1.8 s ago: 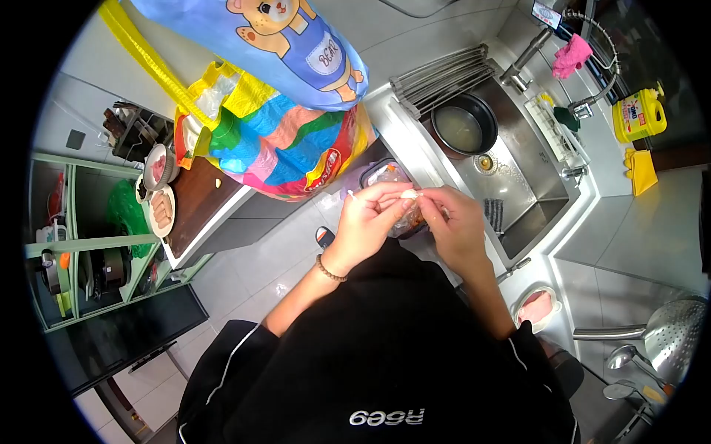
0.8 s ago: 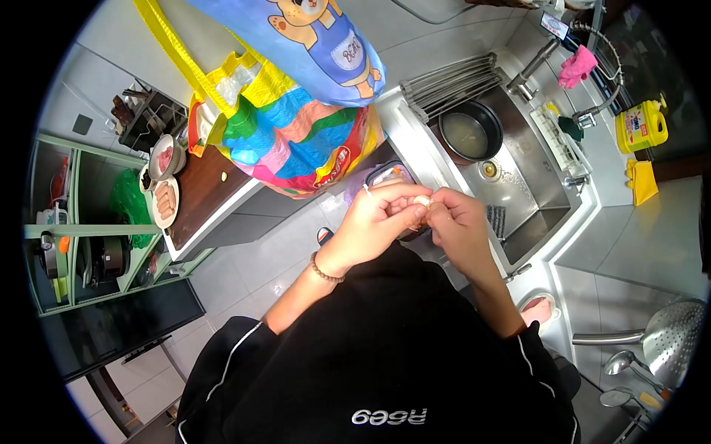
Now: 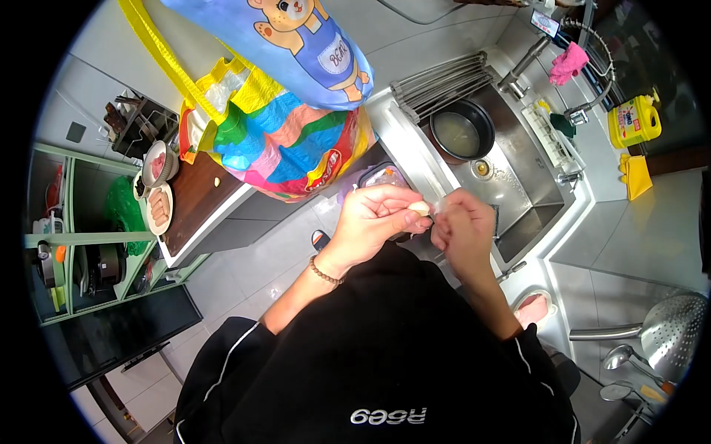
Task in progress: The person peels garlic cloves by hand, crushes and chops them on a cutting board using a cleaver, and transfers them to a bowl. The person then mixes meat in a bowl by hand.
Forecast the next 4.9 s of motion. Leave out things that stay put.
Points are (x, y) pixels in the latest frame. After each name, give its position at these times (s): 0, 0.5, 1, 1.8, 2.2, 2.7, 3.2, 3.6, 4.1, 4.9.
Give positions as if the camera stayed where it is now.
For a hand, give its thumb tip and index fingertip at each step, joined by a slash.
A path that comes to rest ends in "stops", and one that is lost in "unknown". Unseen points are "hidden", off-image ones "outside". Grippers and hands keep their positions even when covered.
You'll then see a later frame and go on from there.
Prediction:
garlic clove: (419, 208) (419, 198) (421, 198) (417, 190) (414, 202) (416, 221) (418, 226) (421, 216) (411, 209) (406, 198)
left hand: (412, 211)/(417, 200) (413, 206)/(415, 189) (420, 207)/(418, 188) (413, 190)/(427, 185) (414, 209)/(424, 191) (419, 230)/(428, 218) (417, 236)/(422, 220) (423, 225)/(430, 204) (419, 218)/(424, 198) (409, 205)/(403, 192)
right hand: (444, 203)/(437, 217) (427, 208)/(426, 201) (432, 202)/(423, 199) (430, 188)/(417, 192) (445, 188)/(443, 185) (429, 228)/(426, 212) (428, 234)/(425, 217) (433, 211)/(432, 202) (429, 205)/(421, 203) (430, 196)/(426, 193)

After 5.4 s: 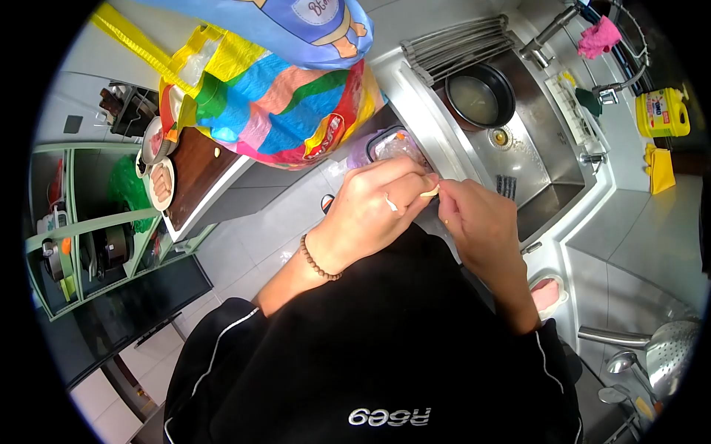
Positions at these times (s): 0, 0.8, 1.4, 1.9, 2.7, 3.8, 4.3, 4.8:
garlic clove: (430, 191) (428, 176) (426, 174) (428, 164) (434, 176) (448, 213) (453, 226) (454, 243)
garlic clove: hidden (464, 203) (486, 178) (483, 189) (477, 211) hidden hidden (494, 267)
left hand: (432, 194)/(431, 183) (423, 180)/(432, 165) (420, 174)/(432, 166) (414, 153)/(415, 154) (426, 172)/(432, 162) (449, 224)/(440, 208) (444, 232)/(437, 225) (441, 253)/(441, 249)
right hand: (440, 200)/(445, 193) (437, 186)/(441, 183) (462, 163)/(462, 161) (437, 183)/(439, 169) (443, 187)/(448, 179) (458, 219)/(460, 204) (458, 240)/(465, 221) (454, 251)/(464, 240)

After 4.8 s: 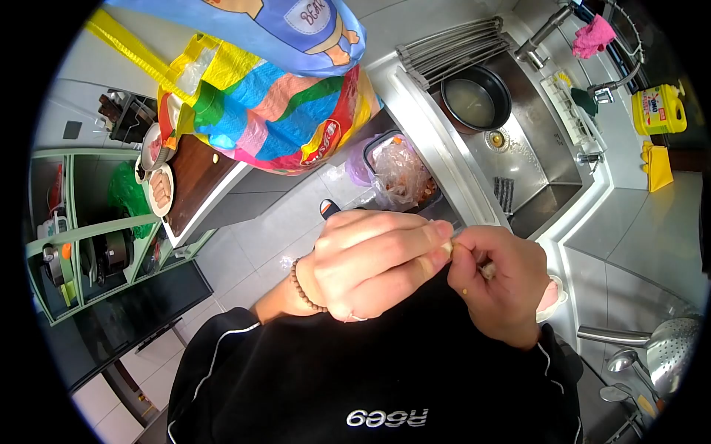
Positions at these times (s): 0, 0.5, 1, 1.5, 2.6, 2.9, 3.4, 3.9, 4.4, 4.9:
garlic clove: (448, 246) (445, 238) (454, 209) (422, 206) (440, 229) (443, 234) (425, 194) (440, 204) (428, 178) (433, 160)
garlic clove: (488, 270) (501, 257) (502, 245) (506, 233) hidden hidden (510, 224) (488, 237) hidden hidden
left hand: (435, 257)/(434, 252) (444, 246)/(441, 224) (442, 221)/(442, 187) (419, 230)/(414, 190) (442, 256)/(433, 219) (444, 264)/(434, 230) (401, 194)/(416, 168) (418, 203)/(441, 179) (402, 180)/(427, 149) (420, 157)/(435, 157)
right hand: (448, 254)/(457, 243) (460, 244)/(463, 235) (467, 232)/(466, 227) (474, 208)/(476, 199) (456, 238)/(461, 227) (452, 243)/(460, 231) (477, 200)/(481, 188) (444, 224)/(450, 208) (466, 171)/(464, 168) (443, 181)/(450, 151)

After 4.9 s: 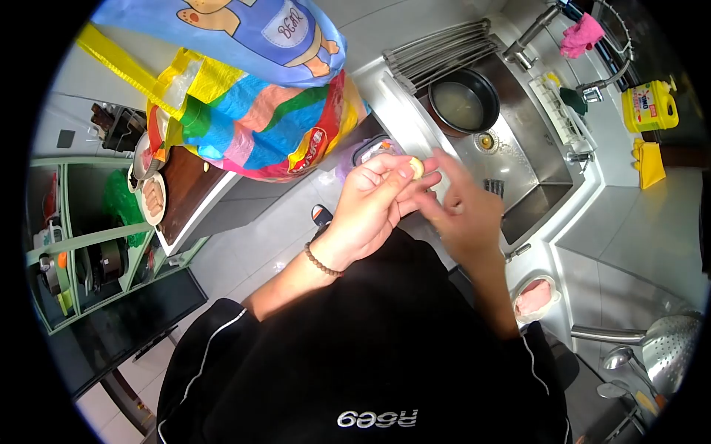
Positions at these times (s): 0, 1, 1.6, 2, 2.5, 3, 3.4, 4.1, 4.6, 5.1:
garlic clove: (416, 168) (398, 159) (373, 146) (379, 164) (205, 197) (202, 170) stops
garlic clove: hidden hidden hidden hidden hidden (385, 202) (349, 181) (414, 197) (427, 208) (431, 200)
left hand: (402, 165)/(417, 164) (384, 153)/(401, 147) (356, 146)/(374, 131) (363, 168)/(378, 149) (206, 198)/(201, 198) (177, 183)/(176, 185) (326, 194)/(339, 185) (407, 198)/(414, 191) (419, 209)/(429, 199) (428, 205)/(441, 184)
right hand: (426, 187)/(432, 158) (428, 170)/(420, 166) (438, 174)/(437, 163) (407, 191)/(407, 192) (415, 199)/(411, 192) (378, 204)/(379, 200) (351, 185)/(356, 174) (421, 212)/(426, 211) (433, 208)/(425, 229) (442, 205)/(440, 226)

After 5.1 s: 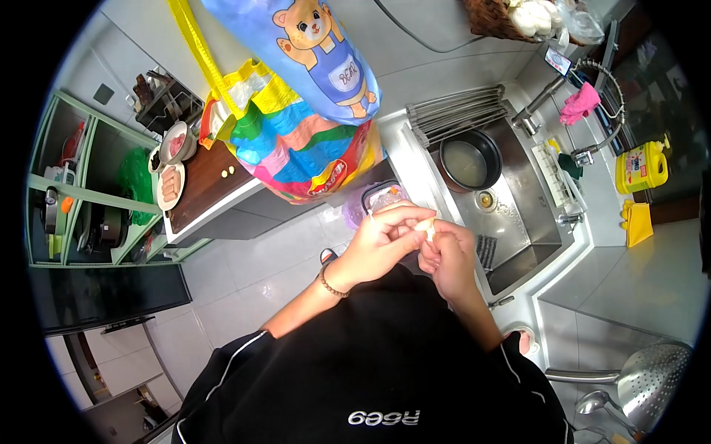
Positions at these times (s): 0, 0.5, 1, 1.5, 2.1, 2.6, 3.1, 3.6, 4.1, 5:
garlic clove: (425, 226) (401, 211) (415, 236) (415, 236) (411, 226) (418, 232) (402, 204) (416, 222) (418, 226) (399, 202)
left hand: (422, 229)/(434, 215) (397, 216)/(402, 198) (412, 246)/(417, 227) (408, 242)/(418, 220) (408, 236)/(411, 214) (414, 241)/(417, 221) (401, 216)/(405, 191) (419, 230)/(422, 216) (419, 232)/(427, 217) (391, 199)/(412, 196)
right hand: (433, 233)/(430, 249) (427, 226)/(431, 228) (425, 247)/(428, 241) (422, 245)/(425, 248) (429, 230)/(424, 221) (424, 232)/(422, 227) (440, 215)/(433, 218) (433, 226)/(429, 214) (429, 227)/(431, 221) (443, 223)/(434, 220)

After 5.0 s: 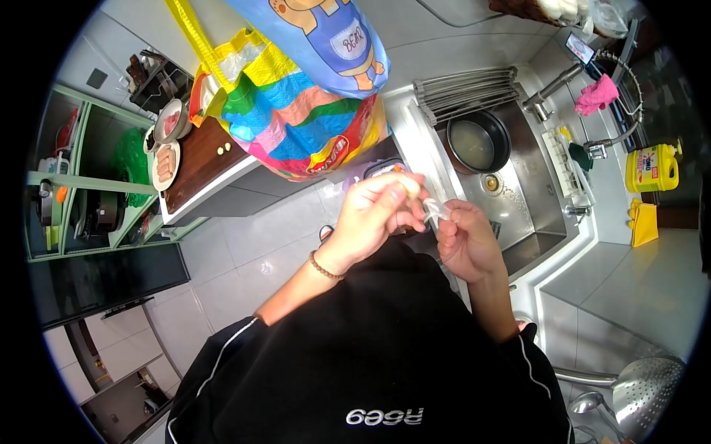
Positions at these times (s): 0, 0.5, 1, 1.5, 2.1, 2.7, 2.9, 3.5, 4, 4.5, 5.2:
garlic clove: (408, 186) (409, 190) (421, 210) (422, 219) (416, 215) (424, 213) (426, 213) (423, 211) (430, 226) (426, 217) (422, 223)
left hand: (399, 183)/(421, 181) (394, 185)/(406, 175) (410, 205)/(407, 202) (416, 222)/(424, 203) (415, 225)/(424, 201) (425, 218)/(426, 202) (428, 218)/(427, 203) (424, 227)/(418, 200) (427, 243)/(422, 219) (423, 239)/(426, 206) (419, 241)/(421, 189)
right hand: (453, 211)/(444, 207) (439, 210)/(438, 200) (434, 220)/(436, 216) (439, 217)/(448, 211) (447, 216)/(450, 203) (437, 218)/(441, 207) (438, 214)/(443, 206) (442, 220)/(446, 207) (439, 232)/(442, 226) (439, 226)/(445, 218) (437, 239)/(436, 221)

